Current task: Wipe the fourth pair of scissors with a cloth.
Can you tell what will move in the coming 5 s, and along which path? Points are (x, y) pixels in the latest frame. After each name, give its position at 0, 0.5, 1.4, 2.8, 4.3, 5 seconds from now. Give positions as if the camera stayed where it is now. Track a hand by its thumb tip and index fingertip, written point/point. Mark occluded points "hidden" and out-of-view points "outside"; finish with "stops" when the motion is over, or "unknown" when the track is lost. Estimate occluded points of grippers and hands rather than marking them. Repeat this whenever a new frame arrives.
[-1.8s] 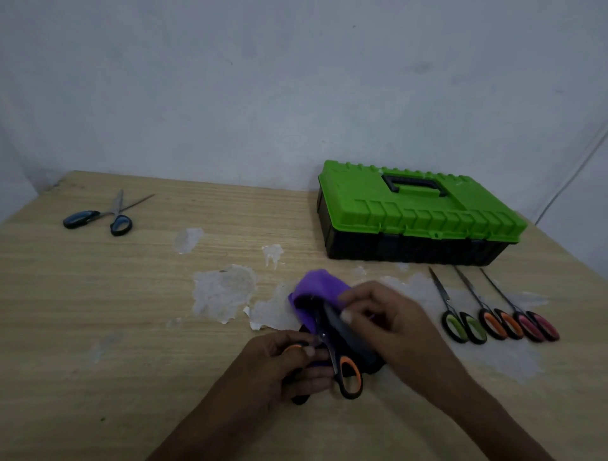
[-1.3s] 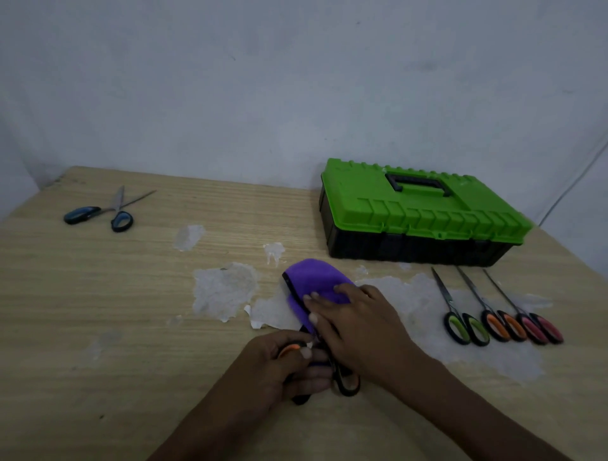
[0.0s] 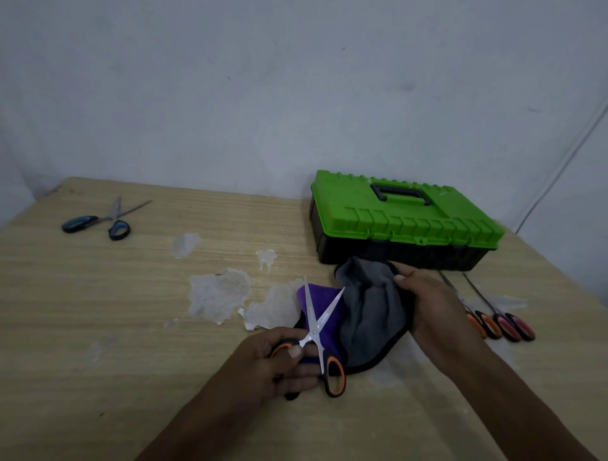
purple and grey cloth: (351, 314) (326, 312) (321, 307) (333, 315) (320, 304) (322, 309)
right hand: (395, 279)/(379, 265) (332, 375)/(309, 340) (317, 348)/(298, 340) (334, 314)/(323, 300) (317, 324)/(313, 328) (330, 346)/(314, 337)

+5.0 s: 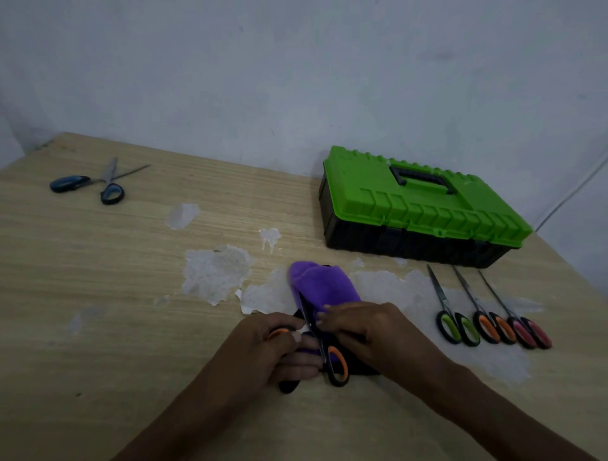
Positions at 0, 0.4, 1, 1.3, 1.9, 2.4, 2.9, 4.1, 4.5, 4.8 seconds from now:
orange and black scissors: (310, 330) (308, 331) (314, 325) (310, 326) (306, 326) (309, 327) (309, 327) (323, 321) (313, 327) (312, 327)
purple and grey cloth: (327, 298) (327, 298) (352, 323) (340, 296) (360, 331) (346, 321) (340, 323) (388, 320) (343, 308) (333, 306)
right hand: (333, 339)/(316, 328) (332, 331)/(317, 319) (372, 283)/(361, 278) (332, 313)/(314, 304) (364, 280)/(355, 275) (340, 281)/(328, 278) (339, 297)/(327, 293) (346, 306)/(338, 305) (324, 314)/(315, 316) (323, 314)/(316, 317)

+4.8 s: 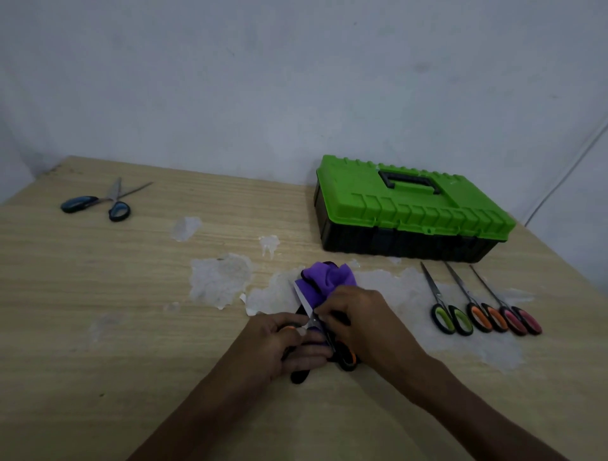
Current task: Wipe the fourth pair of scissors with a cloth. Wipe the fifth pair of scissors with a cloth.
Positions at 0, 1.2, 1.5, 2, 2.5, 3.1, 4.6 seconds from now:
orange and black scissors: (313, 323) (317, 310) (315, 290) (366, 284) (413, 300) (413, 297) (405, 302)
left hand: (307, 331)/(316, 320) (296, 324)/(309, 312) (295, 304)/(309, 289) (349, 276)/(370, 274) (365, 293)/(385, 281) (360, 319)/(366, 298) (141, 242)/(162, 234)
right hand: (323, 311)/(316, 314) (335, 318)/(333, 297) (331, 329)/(322, 295) (338, 309)/(343, 278) (406, 320)/(414, 292) (405, 312)/(412, 296) (177, 260)/(176, 237)

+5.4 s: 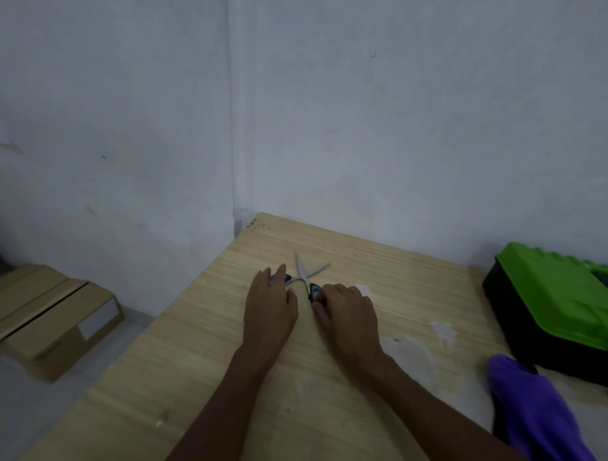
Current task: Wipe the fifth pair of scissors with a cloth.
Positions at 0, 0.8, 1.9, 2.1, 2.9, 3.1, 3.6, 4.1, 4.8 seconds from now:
purple and grey cloth: (537, 412) (522, 411) (480, 400) (467, 405) (510, 418) (479, 398) (473, 390) (466, 383) (474, 388)
blue and black scissors: (303, 278) (447, 371) (443, 364) (416, 369) (465, 423) (455, 440) (462, 436) (463, 430) (459, 429)
left hand: (286, 291)/(281, 268) (471, 406)/(471, 388) (468, 388)/(483, 397) (436, 395)/(438, 392) (485, 442)/(485, 443) (479, 445)/(486, 451) (477, 438)/(486, 450) (480, 440)/(485, 449) (476, 439)/(480, 444)
right hand: (317, 301)/(318, 303) (526, 455)/(532, 431) (536, 407)/(535, 401) (554, 423)/(559, 429) outside/(607, 404) (498, 451)/(471, 420) (494, 423)/(464, 386) (483, 393)/(457, 367) (489, 424)/(467, 388)

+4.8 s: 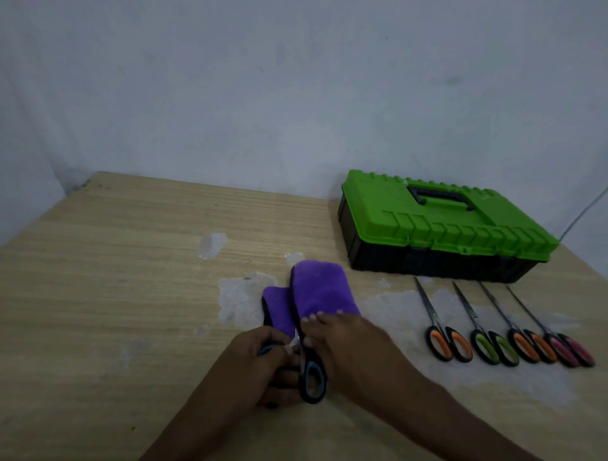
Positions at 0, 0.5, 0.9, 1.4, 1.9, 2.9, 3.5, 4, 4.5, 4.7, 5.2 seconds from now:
purple and grey cloth: (314, 304) (313, 308) (312, 304) (312, 307) (313, 312) (316, 311) (312, 317) (310, 313) (312, 306) (325, 307) (319, 303)
blue and black scissors: (297, 342) (298, 341) (296, 338) (297, 338) (295, 338) (296, 338) (291, 356) (285, 350) (293, 336) (291, 330) (307, 328)
left hand: (295, 346)/(300, 349) (292, 347)/(299, 351) (293, 345)/(296, 351) (292, 345)/(295, 348) (292, 345)/(298, 351) (291, 346)/(296, 349) (292, 344)/(302, 352) (289, 344)/(305, 350) (283, 346)/(296, 350) (282, 344)/(290, 339) (297, 335)/(312, 340)
right hand: (309, 330)/(297, 306) (320, 291)/(320, 312) (317, 280)/(311, 276) (320, 307)/(306, 291) (332, 283)/(319, 284) (342, 268)/(333, 278) (314, 369)/(282, 333) (317, 367)/(291, 324) (336, 282)/(324, 272) (377, 283)/(367, 277) (309, 347)/(299, 334)

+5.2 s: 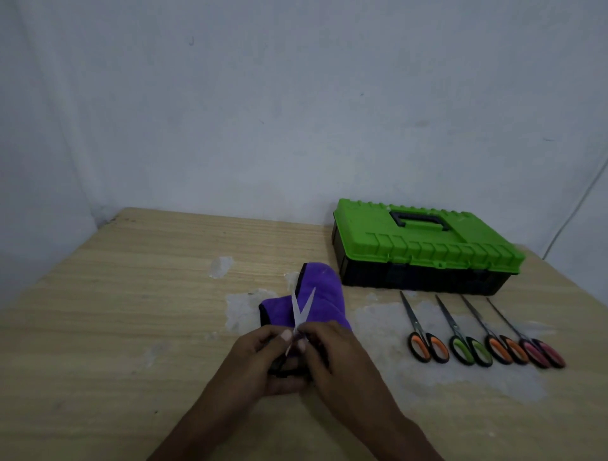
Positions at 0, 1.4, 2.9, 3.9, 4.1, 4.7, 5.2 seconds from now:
blue and black scissors: (298, 327) (293, 322) (303, 335) (297, 326) (297, 325) (297, 339) (296, 339)
left hand: (290, 333)/(303, 338) (290, 336)/(305, 328) (297, 349)/(300, 339) (292, 343)/(295, 331) (291, 344)/(296, 331) (294, 351)/(300, 342) (292, 355)/(299, 344)
right hand: (299, 340)/(292, 332) (323, 330)/(306, 313) (366, 291)/(355, 284) (362, 286)/(349, 276) (357, 287)/(343, 277) (310, 325)/(300, 302) (326, 309)/(314, 293)

